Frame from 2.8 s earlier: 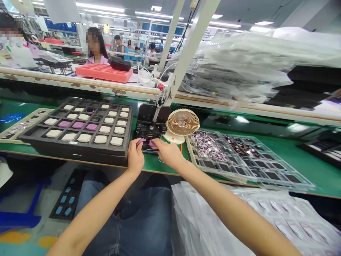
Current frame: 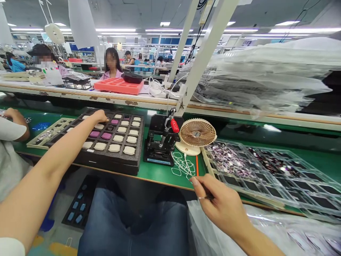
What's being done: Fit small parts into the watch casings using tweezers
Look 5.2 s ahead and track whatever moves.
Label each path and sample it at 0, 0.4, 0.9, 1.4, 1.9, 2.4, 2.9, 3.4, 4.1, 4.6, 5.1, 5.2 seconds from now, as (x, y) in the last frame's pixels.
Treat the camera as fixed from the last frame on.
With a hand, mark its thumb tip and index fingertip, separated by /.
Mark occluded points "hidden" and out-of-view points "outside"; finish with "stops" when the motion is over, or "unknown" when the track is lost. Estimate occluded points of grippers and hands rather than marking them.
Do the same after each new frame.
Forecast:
black tweezers: (205, 197) (197, 202) (171, 210) (153, 225) (153, 199) (149, 206) (155, 207) (168, 198) (167, 203) (158, 206) (169, 232) (169, 232)
purple watch casing with yellow battery: (105, 119) (107, 121) (136, 196) (140, 204) (140, 203) (137, 203) (140, 201) (138, 205) (140, 210) stops
left hand: (112, 115)/(109, 115) (111, 121)/(109, 121) (136, 182)/(142, 180) (132, 182)/(142, 196) (136, 184)/(144, 195) (133, 183)/(143, 195) (141, 196)/(145, 192) (143, 201)/(145, 196) (144, 206)/(149, 202) (146, 208)/(151, 204) (149, 210)/(151, 202) (149, 210)/(151, 202)
right hand: (194, 182)/(193, 187) (201, 177)/(186, 195) (163, 200)/(157, 205) (146, 208)/(146, 200) (142, 202)/(147, 210) (142, 206)/(145, 205) (144, 201)/(149, 210) (161, 196)/(156, 194) (163, 196)/(154, 195) (155, 211)/(150, 205) (153, 223)/(144, 213) (152, 223)/(144, 213)

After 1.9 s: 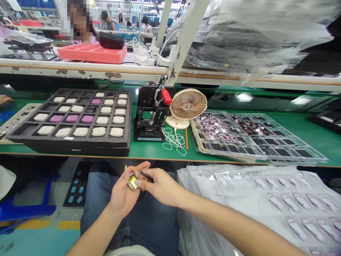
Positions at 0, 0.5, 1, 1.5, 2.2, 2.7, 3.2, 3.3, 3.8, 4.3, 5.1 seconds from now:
black tweezers: (147, 176) (142, 182) (148, 183) (161, 174) (160, 179) (151, 183) (164, 206) (164, 206) (163, 206) (170, 203) (198, 138)
purple watch casing with yellow battery: (133, 182) (131, 182) (134, 180) (132, 184) (133, 189) (136, 190) (135, 190) (135, 190) (135, 191) (136, 190) (133, 193)
left hand: (127, 166)/(136, 175) (124, 165)/(136, 175) (134, 176)/(138, 171) (136, 181)/(138, 175) (137, 186)/(142, 180) (139, 187)/(144, 181) (142, 188)/(144, 179) (142, 188)/(144, 180) (142, 188)/(144, 180) (137, 185)/(143, 179) (136, 189)/(140, 185)
right hand: (135, 182)/(141, 187) (136, 184)/(139, 182) (137, 181)/(143, 187) (154, 173)/(149, 172) (156, 173)/(147, 173) (149, 188)/(144, 183) (148, 200)/(137, 195) (146, 200)/(137, 194) (147, 200)/(138, 194) (150, 196)/(143, 190) (185, 138)/(183, 138)

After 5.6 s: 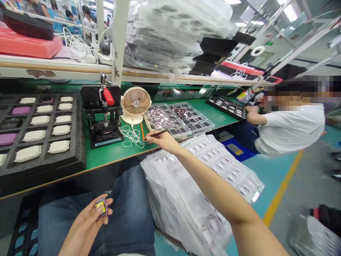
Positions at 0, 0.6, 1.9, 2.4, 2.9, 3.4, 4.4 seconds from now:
black tweezers: (157, 134) (170, 117) (124, 206) (116, 213) (118, 222) (122, 230) (155, 186)
purple watch casing with yellow battery: (101, 208) (105, 210) (110, 215) (112, 221) (112, 223) (109, 226) (112, 220)
left hand: (104, 204)/(105, 195) (104, 207)/(107, 196) (110, 200)/(117, 203) (114, 209)/(119, 212) (114, 210)/(119, 211) (109, 208)/(115, 208) (112, 211)/(114, 199)
right hand: (146, 138)/(146, 138) (165, 119)/(167, 120) (112, 209)/(105, 217) (112, 209)/(101, 220) (118, 205)/(103, 221) (115, 233)/(101, 222) (151, 179)/(148, 176)

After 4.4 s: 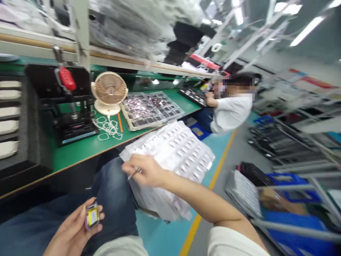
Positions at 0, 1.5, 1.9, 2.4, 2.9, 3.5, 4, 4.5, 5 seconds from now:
black tweezers: (134, 174) (115, 182) (109, 210) (103, 227) (101, 217) (103, 193) (101, 192) (71, 94) (83, 133)
purple watch casing with yellow battery: (92, 216) (93, 210) (88, 210) (87, 209) (88, 210) (89, 204) (90, 209) (89, 137) hidden
purple watch back cover: hidden (100, 193) (93, 207) (89, 207) (89, 208) (89, 203) (90, 208) (89, 136) hidden
red-handled press lever: (67, 79) (67, 79) (67, 79) (67, 79) (67, 79) (67, 79) (67, 79) (72, 80) (48, 26)
left hand: (90, 208)/(94, 195) (88, 212)/(95, 195) (89, 220)/(88, 198) (87, 218)/(83, 199) (84, 211)/(82, 201) (90, 210)/(86, 193) (82, 212)/(91, 201) (88, 140)/(93, 136) (83, 141)/(88, 135)
right hand: (131, 168)/(127, 165) (102, 194)/(104, 192) (96, 220)/(94, 204) (99, 214)/(89, 207) (95, 215)/(98, 211) (88, 204)/(102, 207) (87, 197)/(104, 207) (67, 92)/(56, 70) (78, 123)/(75, 122)

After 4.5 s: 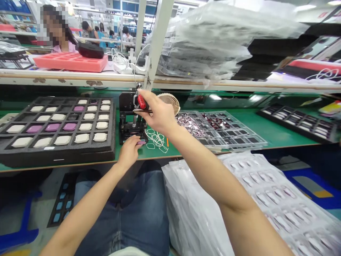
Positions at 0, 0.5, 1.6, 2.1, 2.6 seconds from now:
black tweezers: (142, 111) (137, 139) (161, 149) (72, 106) (75, 89)
purple watch casing: hidden (135, 133) (156, 140) (72, 104) (62, 109)
red-handled press lever: (142, 102) (137, 72) stops
left hand: (140, 145)/(143, 143) (136, 145)/(140, 141) (132, 138)/(138, 130) unknown
right hand: (140, 110)/(138, 97) (136, 131)/(133, 130) (165, 148)/(153, 138) (70, 110)/(75, 105) (71, 88)/(78, 91)

